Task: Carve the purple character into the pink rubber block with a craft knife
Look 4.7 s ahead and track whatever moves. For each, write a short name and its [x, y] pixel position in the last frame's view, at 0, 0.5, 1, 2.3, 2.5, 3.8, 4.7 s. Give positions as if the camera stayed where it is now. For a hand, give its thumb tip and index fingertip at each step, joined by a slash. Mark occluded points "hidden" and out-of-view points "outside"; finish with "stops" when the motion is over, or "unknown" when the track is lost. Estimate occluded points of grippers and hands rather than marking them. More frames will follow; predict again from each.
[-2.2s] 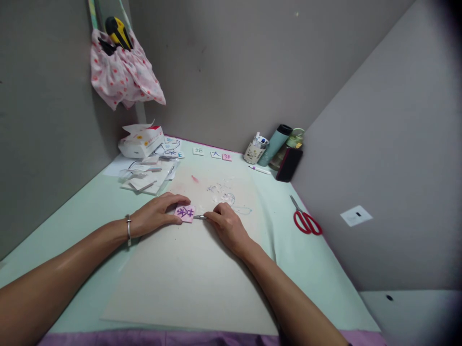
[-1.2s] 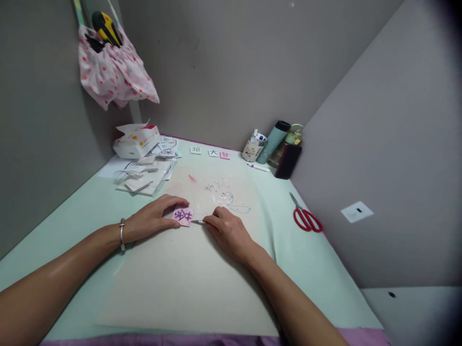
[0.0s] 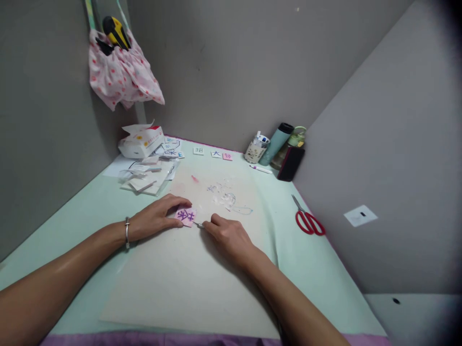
pink rubber block with purple character: [186, 217] [186, 216] [195, 216] [196, 216] [196, 216] [192, 220] [192, 221]
silver craft knife: [202, 227] [202, 226] [217, 215] [222, 207] [225, 217] [227, 228] [224, 232]
left hand: [183, 220]/[191, 206] [183, 220]/[191, 206] [197, 224]/[201, 202] [196, 225]/[198, 195] [196, 225]/[197, 196] [190, 227]/[196, 204] [189, 228]/[197, 205]
right hand: [215, 229]/[210, 235] [211, 226]/[204, 230] [205, 223]/[206, 227] [217, 209]/[212, 221] [221, 210]/[215, 199] [208, 224]/[205, 223] [207, 225]/[204, 226]

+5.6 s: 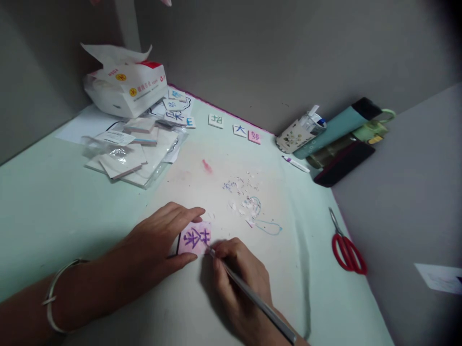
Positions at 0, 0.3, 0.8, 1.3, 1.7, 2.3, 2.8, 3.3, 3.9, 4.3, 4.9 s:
silver craft knife: [250, 293] [247, 296] [244, 299] [242, 301] [242, 300] [227, 302] [243, 297] [254, 293] [259, 289] [255, 293] [249, 299]
left hand: [192, 247]/[205, 214] [191, 247]/[205, 214] [190, 246]/[205, 214] [189, 245]/[205, 214] [190, 245]/[204, 214] [190, 244]/[204, 213] [188, 245]/[203, 214] [187, 244]/[204, 215] [190, 247]/[208, 222] stops
right hand: [217, 262]/[214, 263] [219, 261]/[214, 267] [219, 263]/[212, 270] [219, 265]/[211, 271] [219, 267]/[211, 273] [217, 280]/[206, 291] [222, 269]/[214, 275] [223, 264]/[221, 272] [221, 262]/[220, 269] [217, 267]/[216, 274] [215, 270]/[212, 273]

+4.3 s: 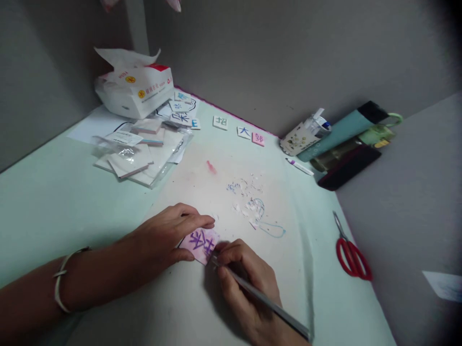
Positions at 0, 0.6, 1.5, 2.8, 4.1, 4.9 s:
pink rubber block with purple character: [199, 243] [199, 243] [200, 243] [200, 244] [197, 238] [192, 235]
silver craft knife: [260, 295] [253, 301] [249, 303] [248, 306] [227, 305] [218, 257]
left hand: [196, 249]/[213, 223] [202, 252]/[213, 222] [201, 252]/[213, 224] [198, 252]/[211, 223] [193, 245]/[207, 217] [187, 251]/[204, 214]
right hand: [221, 268]/[221, 275] [219, 270]/[216, 273] [222, 272]/[216, 275] [226, 275]/[219, 283] [219, 282]/[202, 274] [223, 265]/[211, 258]

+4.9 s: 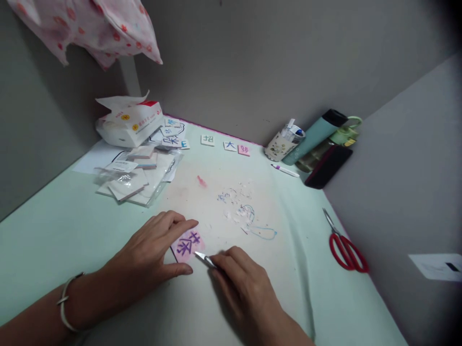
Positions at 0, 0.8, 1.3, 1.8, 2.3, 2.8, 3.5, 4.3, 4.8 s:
pink rubber block with purple character: [188, 246] [187, 246] [188, 247] [188, 246] [187, 245] [188, 245] [197, 253] [204, 300] [200, 302]
silver craft knife: [212, 263] [210, 253] [209, 253] [210, 254] [211, 252] [215, 253] [240, 273] [239, 282] [226, 283]
left hand: [185, 263]/[197, 225] [187, 262]/[195, 227] [186, 261]/[195, 227] [190, 258]/[195, 227] [184, 254]/[196, 224] [184, 252]/[194, 217] [191, 256]/[202, 225] [202, 282]/[212, 286] [197, 281]/[206, 284]
right hand: [216, 270]/[206, 265] [229, 265]/[210, 260] [227, 264]/[209, 259] [219, 259]/[207, 258] [221, 262]/[210, 247] [232, 269]/[216, 245] [215, 268]/[216, 263] [215, 290]/[224, 305] [205, 289]/[219, 310]

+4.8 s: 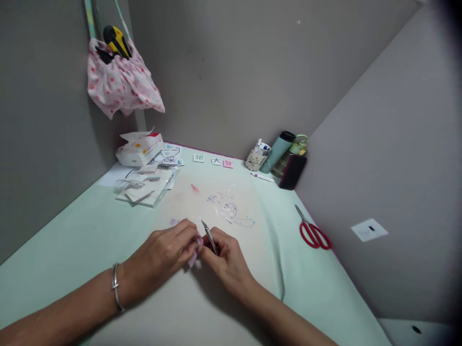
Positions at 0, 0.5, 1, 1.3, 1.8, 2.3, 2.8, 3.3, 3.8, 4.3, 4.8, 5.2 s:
pink rubber block with purple character: [195, 253] [194, 255] [197, 238] [196, 239] [195, 240] [195, 246] [194, 247] [194, 255] [192, 255] [192, 255] [192, 255] [194, 248]
silver craft knife: [212, 240] [211, 242] [226, 243] [226, 244] [226, 244] [224, 242] [224, 243] [230, 245] [245, 221] [233, 249] [232, 246] [232, 256]
left hand: [193, 239]/[199, 245] [190, 243]/[191, 248] [187, 227]/[185, 232] [186, 218]/[182, 226] [185, 216]/[188, 213] [198, 233]/[198, 219] [199, 233]/[198, 219] [197, 243]/[199, 237] [192, 244]/[194, 228] [186, 266]/[187, 246] [186, 264]/[187, 247] [187, 257]/[190, 240]
right hand: [198, 244]/[208, 257] [197, 248]/[206, 257] [207, 234]/[211, 240] [207, 235]/[210, 242] [206, 236]/[210, 242] [203, 237]/[209, 245] [207, 231]/[211, 248] [220, 225]/[213, 215] [227, 219]/[222, 220] [207, 248]/[211, 252] [208, 240]/[213, 245] [209, 242]/[209, 248]

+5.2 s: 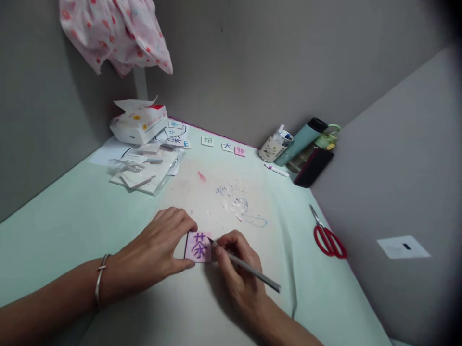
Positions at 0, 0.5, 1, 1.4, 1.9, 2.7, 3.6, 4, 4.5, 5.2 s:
silver craft knife: [245, 266] [239, 270] [237, 269] [236, 271] [237, 274] [237, 272] [235, 275] [234, 280] [250, 249] [228, 248]
right hand: [219, 246]/[218, 253] [214, 248]/[214, 253] [213, 246]/[213, 252] [213, 248]/[213, 254] [211, 251]/[213, 256] [213, 248]/[213, 254] [215, 247]/[210, 255] [214, 251]/[208, 259] [233, 240]/[225, 241] [231, 254]/[223, 249]

